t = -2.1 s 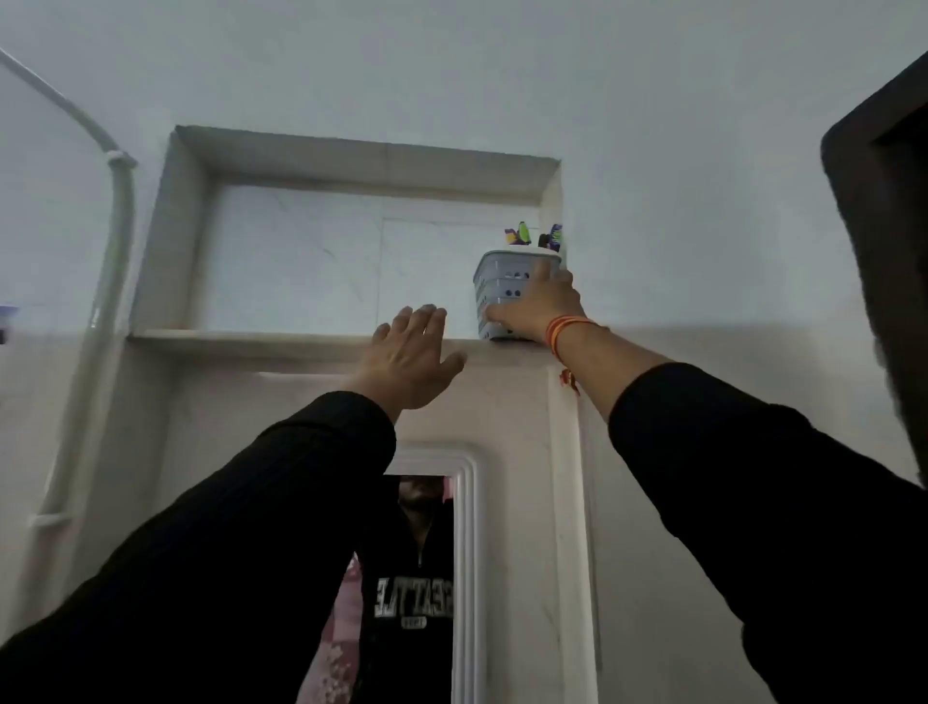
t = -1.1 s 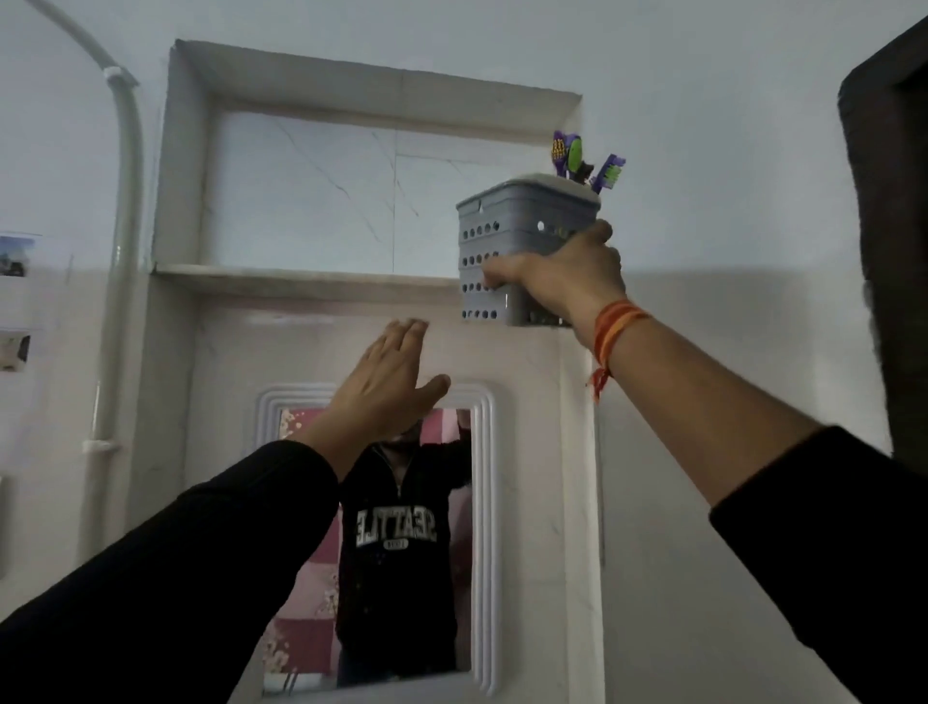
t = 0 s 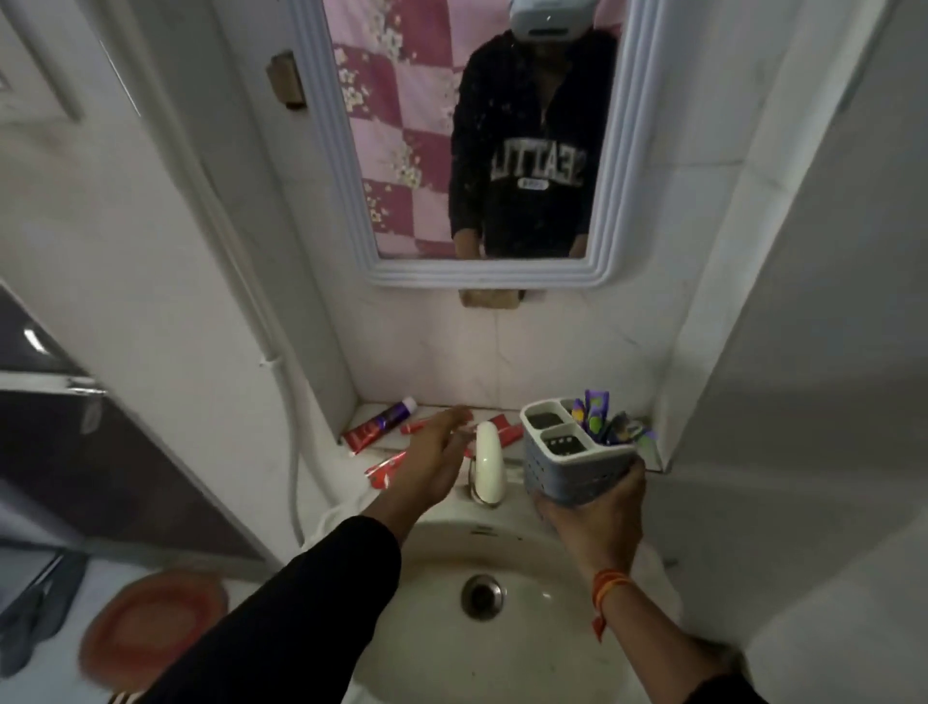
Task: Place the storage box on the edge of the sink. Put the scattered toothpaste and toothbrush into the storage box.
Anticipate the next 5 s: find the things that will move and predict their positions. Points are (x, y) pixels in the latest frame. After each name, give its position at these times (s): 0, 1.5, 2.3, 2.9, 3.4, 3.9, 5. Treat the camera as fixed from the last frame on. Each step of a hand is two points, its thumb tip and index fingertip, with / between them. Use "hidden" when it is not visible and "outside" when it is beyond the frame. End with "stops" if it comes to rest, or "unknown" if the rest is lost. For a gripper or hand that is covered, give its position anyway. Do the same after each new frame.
gray perforated storage box with toothbrushes: (576, 456) (539, 478) (540, 481) (546, 475) stops
wide red toothpaste tube: (389, 475) (450, 378) (530, 393) (520, 445) stops
slim red toothpaste tube: (386, 463) (386, 463) (386, 463) (386, 463) (437, 435) (502, 400) hidden
left hand: (464, 433)/(469, 423) (445, 373)/(451, 368) (523, 381)/(521, 375) (490, 389)/(489, 390) (420, 442)/(414, 445) (493, 393)/(485, 382) (485, 392)/(492, 390)
right hand: (530, 494)/(623, 450) (518, 535)/(569, 460) (537, 526)/(574, 455) (540, 520)/(564, 443) (540, 516)/(559, 432) (540, 512)/(560, 429) (541, 521)/(559, 435)

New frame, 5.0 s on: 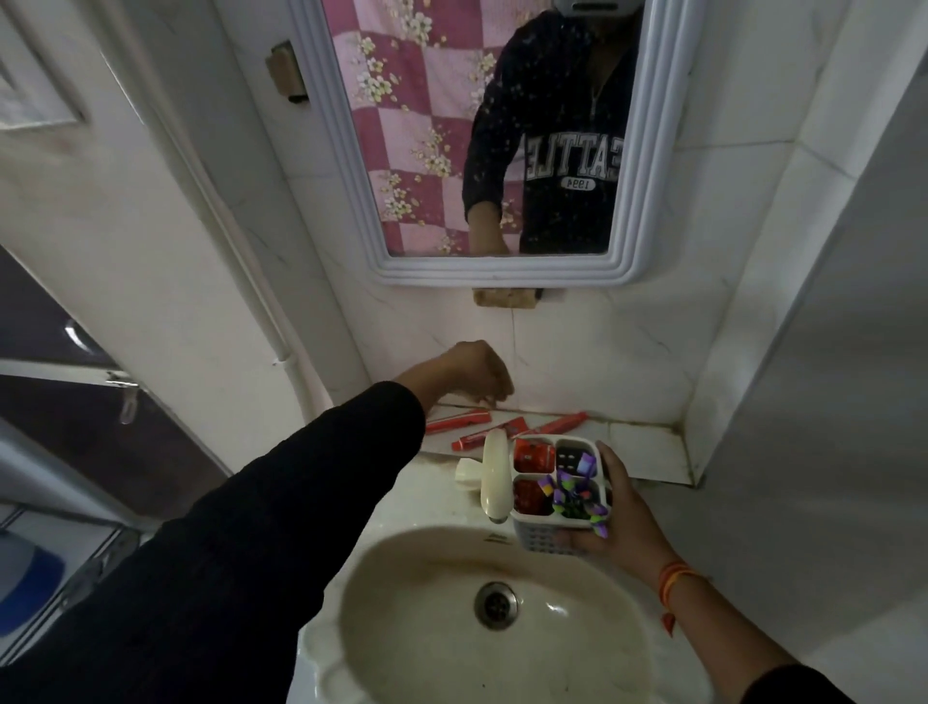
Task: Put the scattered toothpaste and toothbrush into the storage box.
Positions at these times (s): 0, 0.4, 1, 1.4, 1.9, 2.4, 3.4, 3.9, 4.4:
slim red toothpaste tube: (489, 433) (508, 427) (531, 378) (582, 428) hidden hidden hidden hidden hidden
slim red toothpaste tube: (457, 422) (457, 422) (457, 422) (457, 422) (457, 422) (457, 422) (457, 422) (459, 419) (469, 400)
left hand: (497, 396)/(506, 393) (484, 433)/(482, 426) (537, 398)/(532, 368) (601, 430)/(591, 421) (543, 425)/(530, 417) (540, 433)/(534, 420) (521, 390)/(526, 382) (435, 434)/(428, 419) (471, 427)/(459, 421)
right hand: (549, 539)/(574, 446) (548, 541)/(561, 468) (559, 533)/(575, 455) (559, 525)/(580, 447) (552, 522)/(577, 445) (563, 513)/(574, 444) (568, 522)/(578, 455) (553, 495)/(559, 447) (562, 478)/(562, 449)

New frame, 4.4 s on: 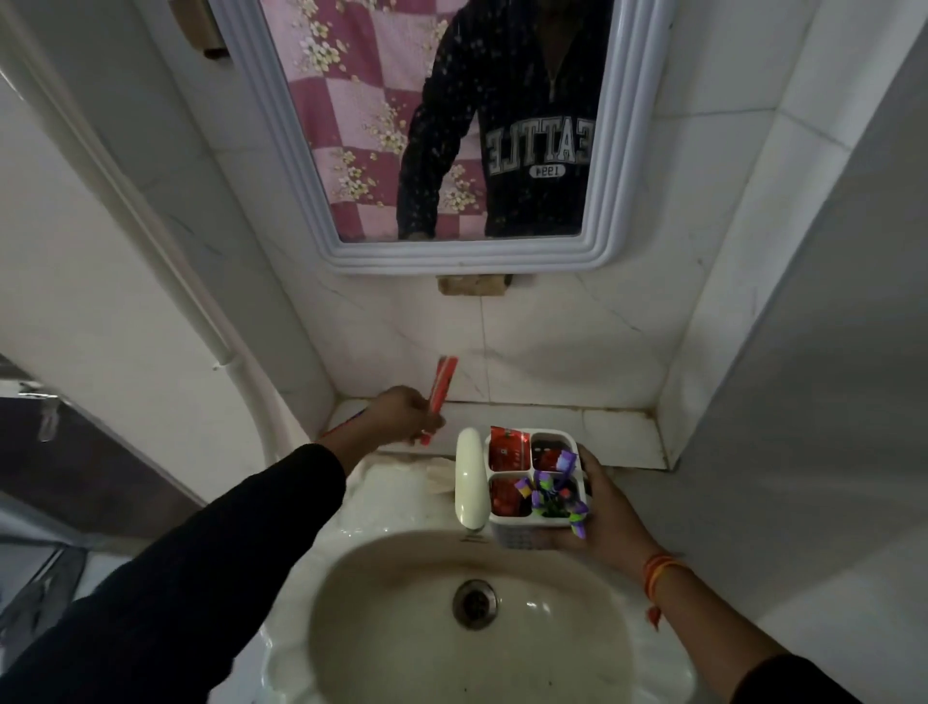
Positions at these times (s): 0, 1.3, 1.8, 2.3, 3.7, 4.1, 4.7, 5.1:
red and purple toothpaste tube: (369, 417) (369, 417) (369, 417) (369, 417) (370, 417) (397, 393) (502, 460) (505, 489)
slim red toothpaste tube: (438, 396) (586, 417) (582, 380) (520, 460) hidden hidden hidden hidden
left hand: (442, 425)/(428, 419) (567, 422)/(571, 399) (589, 389)/(587, 363) (534, 443)/(523, 425) (362, 435)/(351, 421) (401, 397)/(385, 395) (505, 426)/(500, 397) (515, 467)/(510, 446)
right hand: (541, 478)/(540, 446) (551, 524)/(563, 449) (541, 522)/(554, 443) (547, 533)/(567, 445) (544, 477)/(538, 456) (539, 504)/(538, 472) (531, 542)/(560, 450) (549, 522)/(547, 469)

